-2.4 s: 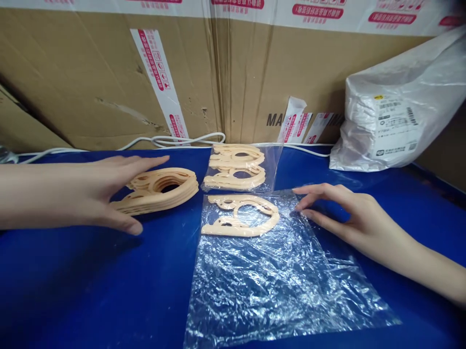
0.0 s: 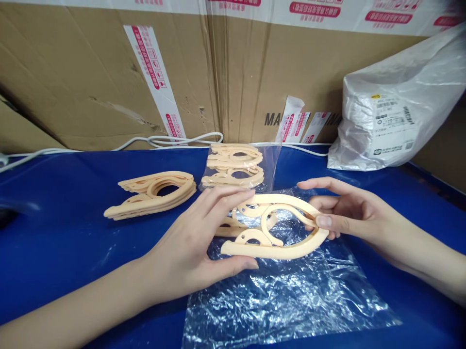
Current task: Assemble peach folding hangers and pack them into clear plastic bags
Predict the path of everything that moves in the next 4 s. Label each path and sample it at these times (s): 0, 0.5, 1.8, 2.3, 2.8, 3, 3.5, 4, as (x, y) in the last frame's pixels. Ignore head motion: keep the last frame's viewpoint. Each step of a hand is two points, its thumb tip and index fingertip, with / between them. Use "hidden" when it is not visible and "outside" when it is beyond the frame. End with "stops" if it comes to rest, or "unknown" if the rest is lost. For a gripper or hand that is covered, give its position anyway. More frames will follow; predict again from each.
peach folding hanger: (275, 227) (275, 227) hidden hidden (322, 256) (305, 260) (291, 269) (259, 272)
left hand: (255, 259)/(256, 197) (253, 254)/(253, 199) (247, 243)/(257, 228) (248, 248)/(259, 242) (267, 302)/(268, 224) (268, 315)/(265, 221) (265, 320)/(265, 219) (263, 318)/(265, 220)

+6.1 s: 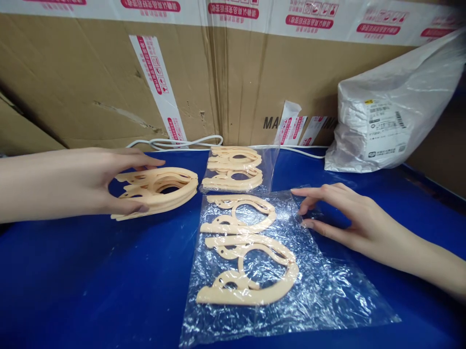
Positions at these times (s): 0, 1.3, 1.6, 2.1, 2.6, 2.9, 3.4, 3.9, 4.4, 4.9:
peach folding hanger: hidden hidden (335, 212) (301, 223) (292, 230) (278, 234) (263, 235) (254, 238) (255, 228) (255, 227)
clear plastic bag: (274, 269) (274, 268) (284, 275) (293, 285) (291, 285) (289, 287) (290, 290) (285, 291) (288, 289) (290, 285)

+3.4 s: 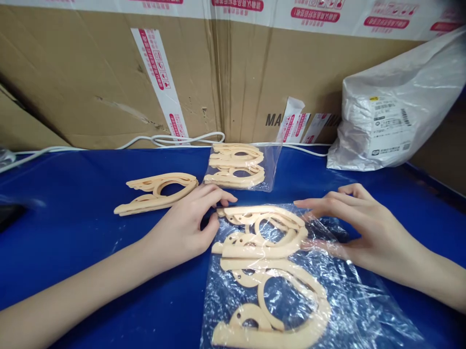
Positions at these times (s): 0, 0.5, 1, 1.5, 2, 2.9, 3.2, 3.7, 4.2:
peach folding hanger: (264, 232) (256, 235) (257, 225) stops
peach folding hanger: (158, 191) (158, 191) (158, 191) (158, 191) (158, 191) (161, 190) (160, 190) (168, 183) (251, 218)
left hand: (216, 212)/(234, 206) (216, 211)/(232, 206) (217, 205)/(231, 203) (217, 205)/(229, 207) (209, 205)/(229, 197) (155, 203)/(170, 167) (153, 199)/(169, 167) (181, 196)/(174, 162) (246, 245)/(258, 179)
right hand: (304, 243)/(296, 209) (305, 244)/(294, 226) (302, 236)/(290, 212) (297, 230)/(287, 207) (301, 224)/(289, 199) (327, 196)/(319, 180) (320, 199)/(313, 185) (327, 199)/(318, 187) (316, 264)/(304, 215)

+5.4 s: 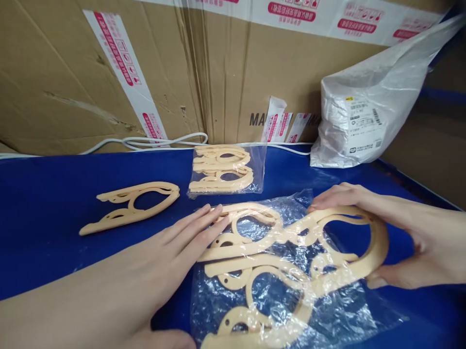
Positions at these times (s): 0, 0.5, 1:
peach folding hanger: hidden (302, 290) (278, 302)
left hand: (198, 340)/(225, 221) (198, 326)/(226, 223) unknown

